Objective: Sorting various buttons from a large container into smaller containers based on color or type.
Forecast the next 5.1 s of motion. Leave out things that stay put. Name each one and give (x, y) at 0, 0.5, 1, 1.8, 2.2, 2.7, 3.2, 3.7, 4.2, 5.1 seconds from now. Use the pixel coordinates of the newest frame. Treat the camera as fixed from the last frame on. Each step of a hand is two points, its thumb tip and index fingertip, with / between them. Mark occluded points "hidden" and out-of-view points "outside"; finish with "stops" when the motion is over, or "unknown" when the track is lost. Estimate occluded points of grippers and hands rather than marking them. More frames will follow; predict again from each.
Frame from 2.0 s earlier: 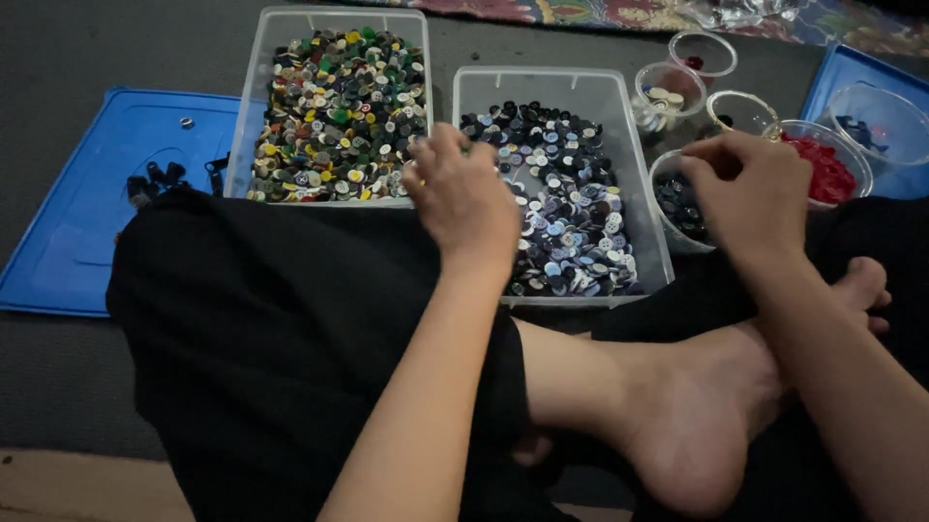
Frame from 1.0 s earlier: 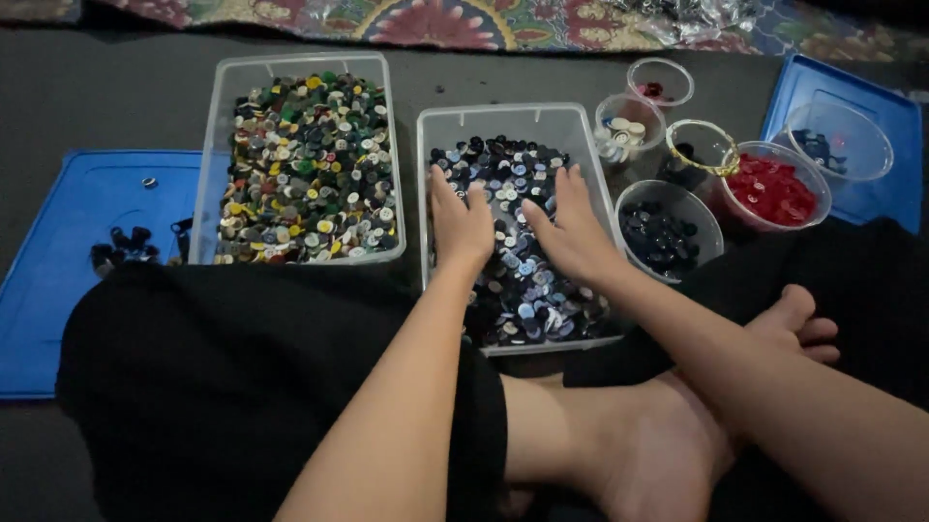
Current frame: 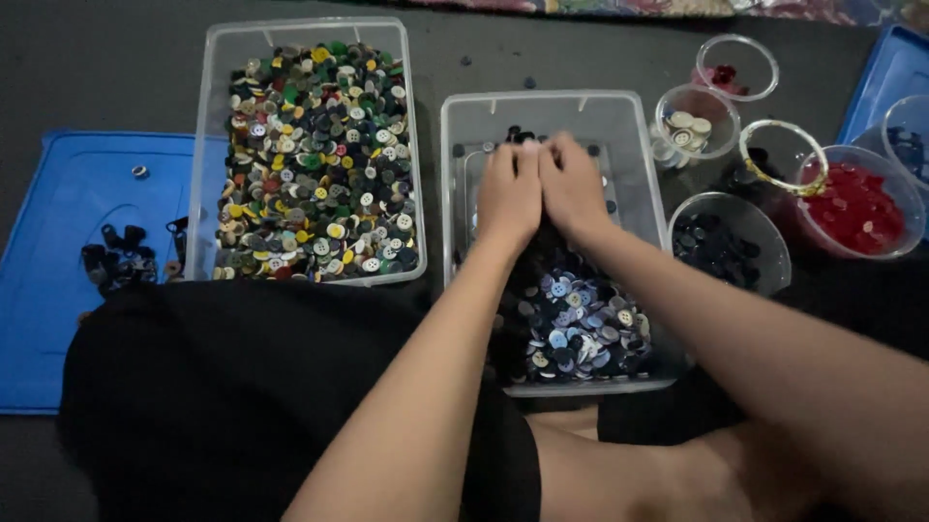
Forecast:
handful of dark and blue buttons: (537, 188) (554, 269) hidden hidden hidden hidden hidden hidden hidden hidden
left hand: (532, 143)/(531, 164) (516, 238)/(527, 250) (537, 329)/(537, 307) (548, 341)/(544, 325) (559, 323)/(556, 320) (568, 318)/(541, 261) (542, 300)/(531, 278) (538, 296)/(539, 261) (522, 291)/(533, 256) (528, 275)/(522, 252)
right hand: (542, 148)/(540, 164) (610, 255)/(584, 265) (611, 339)/(595, 307) (605, 334)/(597, 328) (628, 300)/(622, 291) (719, 268)/(723, 239) (566, 315)/(576, 255) (570, 308)/(566, 262) (549, 299)/(550, 245) (550, 283)/(547, 230)

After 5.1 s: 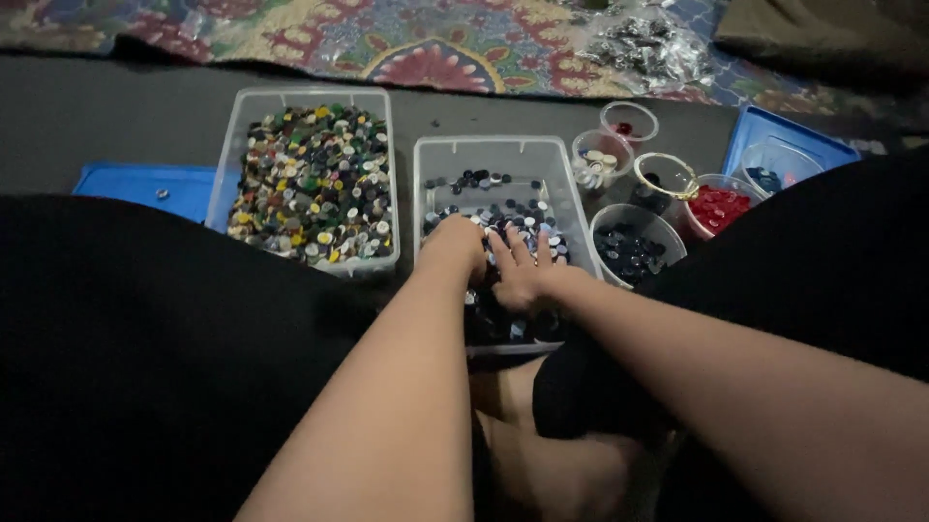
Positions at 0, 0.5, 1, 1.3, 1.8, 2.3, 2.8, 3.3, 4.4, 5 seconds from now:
small dark button: hidden hidden hidden hidden hidden hidden hidden hidden (528, 256) (639, 219)
left hand: (479, 267)/(476, 252) (485, 240)/(473, 247) (497, 237)/(482, 237) (501, 231)/(479, 237) (484, 228)/(471, 237) (472, 265)/(483, 248) (486, 279)/(487, 270) (496, 287)/(495, 281) (523, 262)/(521, 260) (490, 252)/(495, 249)
right hand: (499, 277)/(497, 234) (500, 289)/(496, 237) (488, 280)/(499, 243) (482, 292)/(493, 243) (488, 295)/(493, 245) (532, 267)/(513, 242) (557, 267)/(535, 229) (539, 273)/(519, 246) (529, 261)/(528, 256) (632, 216)/(645, 230)

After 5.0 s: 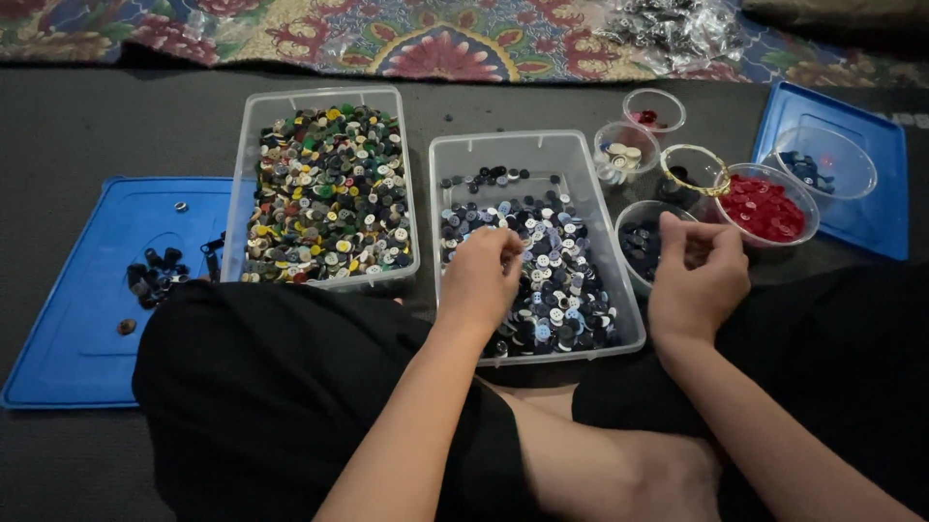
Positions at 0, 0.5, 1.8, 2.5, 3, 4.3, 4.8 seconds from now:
left hand: (515, 261)/(519, 257) (543, 297)/(543, 286) (545, 248)/(548, 226) (551, 281)/(553, 266) (580, 313)/(582, 296) (585, 316)/(583, 303) (571, 295)/(580, 292)
right hand: (664, 217)/(679, 232) (577, 253)/(572, 237) (635, 229)/(657, 213) (648, 245)/(666, 232) (649, 254)/(654, 229) (649, 251)/(656, 228) (640, 262)/(633, 237)

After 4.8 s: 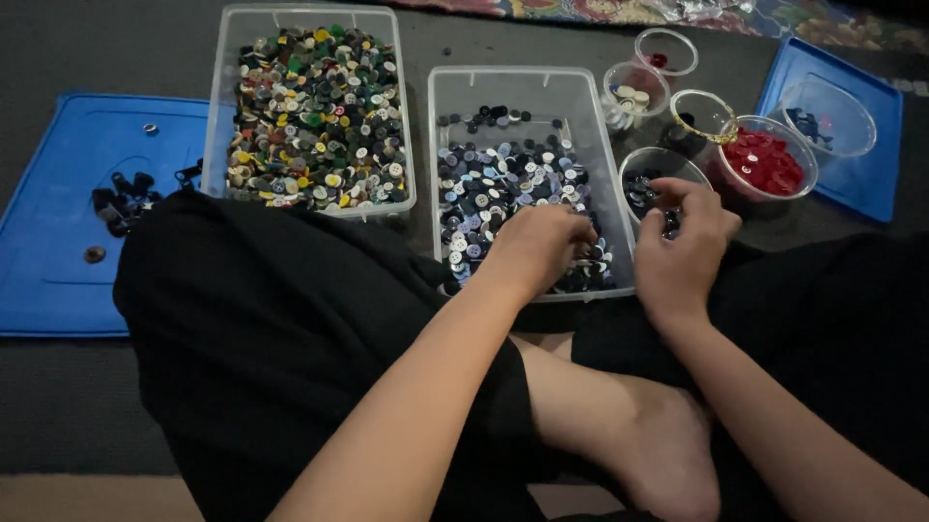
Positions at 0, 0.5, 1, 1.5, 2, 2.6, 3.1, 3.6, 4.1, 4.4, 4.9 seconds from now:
left hand: (579, 249)/(588, 247) (584, 242)/(598, 210) (574, 224)/(587, 197) (564, 238)/(567, 224) (573, 238)/(574, 235) (558, 199)/(564, 191) (556, 208)/(557, 195) (613, 208)/(615, 192) (580, 223)/(558, 208) (583, 232)/(554, 218) (547, 172)/(543, 177)
right hand: (654, 216)/(650, 189) (646, 207)/(630, 198) (625, 205)/(628, 209) (606, 243)/(611, 224) (601, 251)/(601, 247) (598, 207)/(604, 210) (666, 195)/(680, 193) (630, 202)/(635, 203) (654, 197)/(657, 178) (632, 187)/(632, 173) (671, 188)/(660, 161)

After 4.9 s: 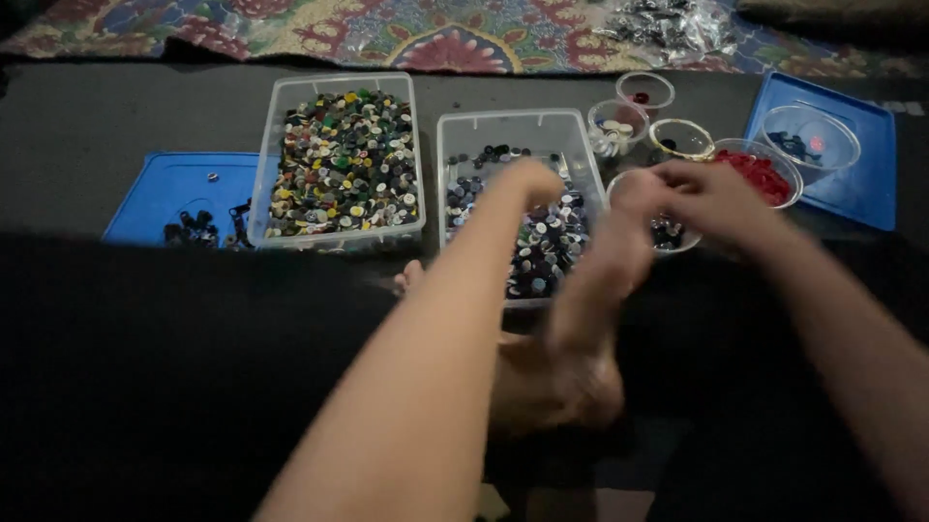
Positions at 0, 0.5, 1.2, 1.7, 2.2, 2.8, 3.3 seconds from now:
left hand: (543, 196)/(541, 202) (288, 134)/(290, 152) (539, 231)/(515, 206) (514, 220)/(513, 211) (521, 231)/(513, 218) (535, 261)/(513, 235) (532, 244)/(532, 233)
right hand: (651, 203)/(642, 180) (589, 250)/(574, 229) (596, 246)/(582, 226) (569, 231)/(564, 216) (538, 220)/(532, 214) (545, 242)/(543, 238) (551, 231)/(549, 210)

